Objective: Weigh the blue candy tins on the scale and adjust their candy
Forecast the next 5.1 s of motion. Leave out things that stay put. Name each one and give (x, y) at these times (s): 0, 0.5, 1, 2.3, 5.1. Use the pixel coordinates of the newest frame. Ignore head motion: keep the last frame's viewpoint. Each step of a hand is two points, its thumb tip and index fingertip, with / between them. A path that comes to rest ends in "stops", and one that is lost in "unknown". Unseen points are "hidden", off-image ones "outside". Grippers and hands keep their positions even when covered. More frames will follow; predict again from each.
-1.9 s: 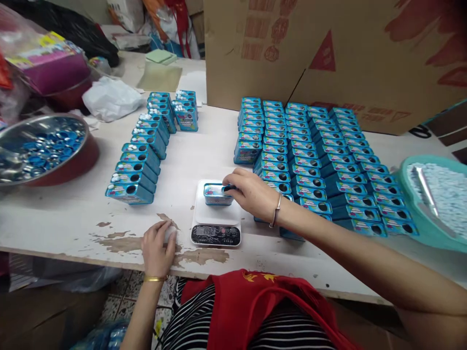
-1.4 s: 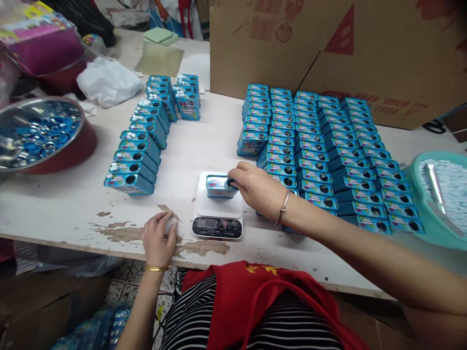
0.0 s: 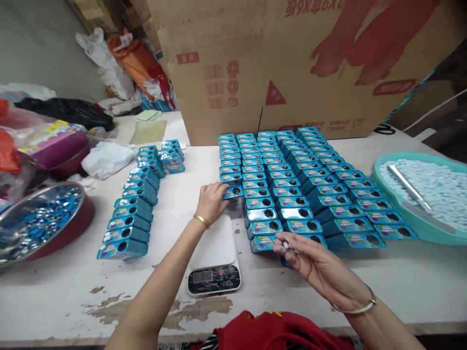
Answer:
blue candy tin: (173, 161) (177, 161) (183, 181) (215, 235) (215, 235)
left hand: (229, 201)/(229, 189) (183, 161)/(180, 155) (183, 184)/(180, 183) (180, 281)/(178, 271) (179, 282)/(176, 271)

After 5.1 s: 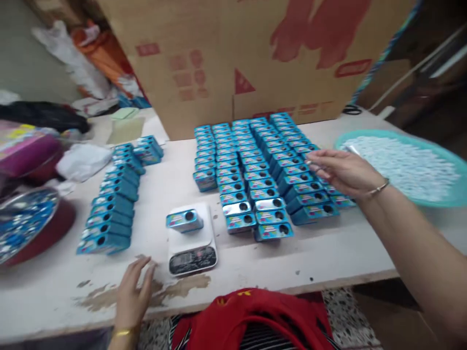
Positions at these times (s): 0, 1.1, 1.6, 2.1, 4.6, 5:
blue candy tin: (185, 221) (185, 221) (185, 221) (185, 221) (185, 224) (185, 234)
handful of white candies: hidden hidden hidden hidden (268, 232) (207, 249)
left hand: (152, 271)/(151, 262) (161, 285)/(161, 277) (163, 284)/(162, 276) (163, 283)/(161, 275) (187, 231)/(181, 216) (184, 244)/(184, 229)

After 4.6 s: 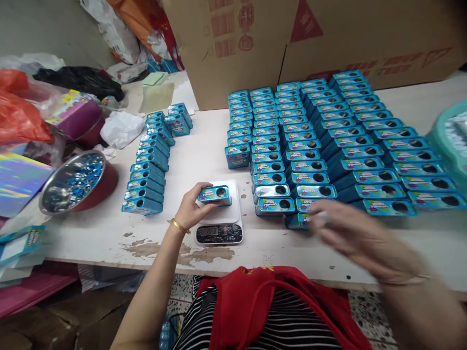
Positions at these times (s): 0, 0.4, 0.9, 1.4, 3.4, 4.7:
blue candy tin: (215, 195) (221, 205) (214, 198) (237, 164) stops
blue candy tin: (177, 123) (177, 123) (177, 123) (177, 123) (179, 127) (212, 195)
handful of white candies: (321, 218) (240, 223) (243, 225) (258, 247) hidden (257, 228)
left hand: (218, 203)/(212, 187) (218, 215)/(220, 200) (217, 206)/(210, 193) (187, 196)/(184, 179) (181, 127)/(180, 128) (184, 231)/(183, 226)
right hand: (314, 211)/(307, 212) (239, 206)/(234, 215) (240, 215)/(231, 215) (253, 238)/(248, 236) unknown

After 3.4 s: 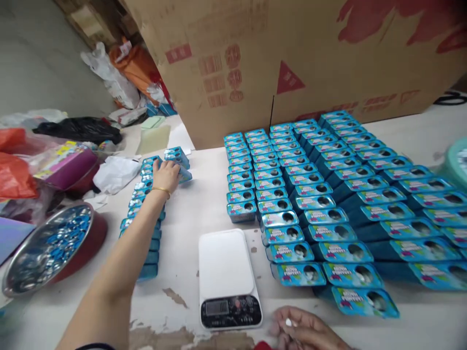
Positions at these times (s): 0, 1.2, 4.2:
blue candy tin: (180, 174) (223, 261) (223, 261)
left hand: (182, 176)/(181, 176) (190, 320)/(188, 307) (199, 327)/(194, 306)

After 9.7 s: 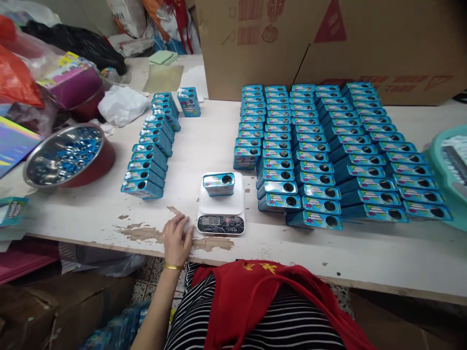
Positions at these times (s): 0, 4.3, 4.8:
left hand: (192, 226)/(190, 218) (193, 209)/(192, 206) (186, 215)/(187, 212)

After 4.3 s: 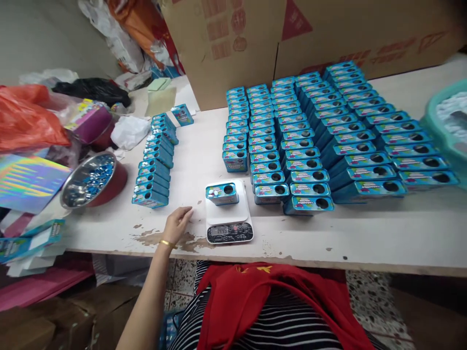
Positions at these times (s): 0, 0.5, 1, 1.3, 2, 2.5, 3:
left hand: (192, 212)/(193, 210) (187, 217)/(190, 215) (191, 225)/(192, 219) (195, 229)/(194, 221) stops

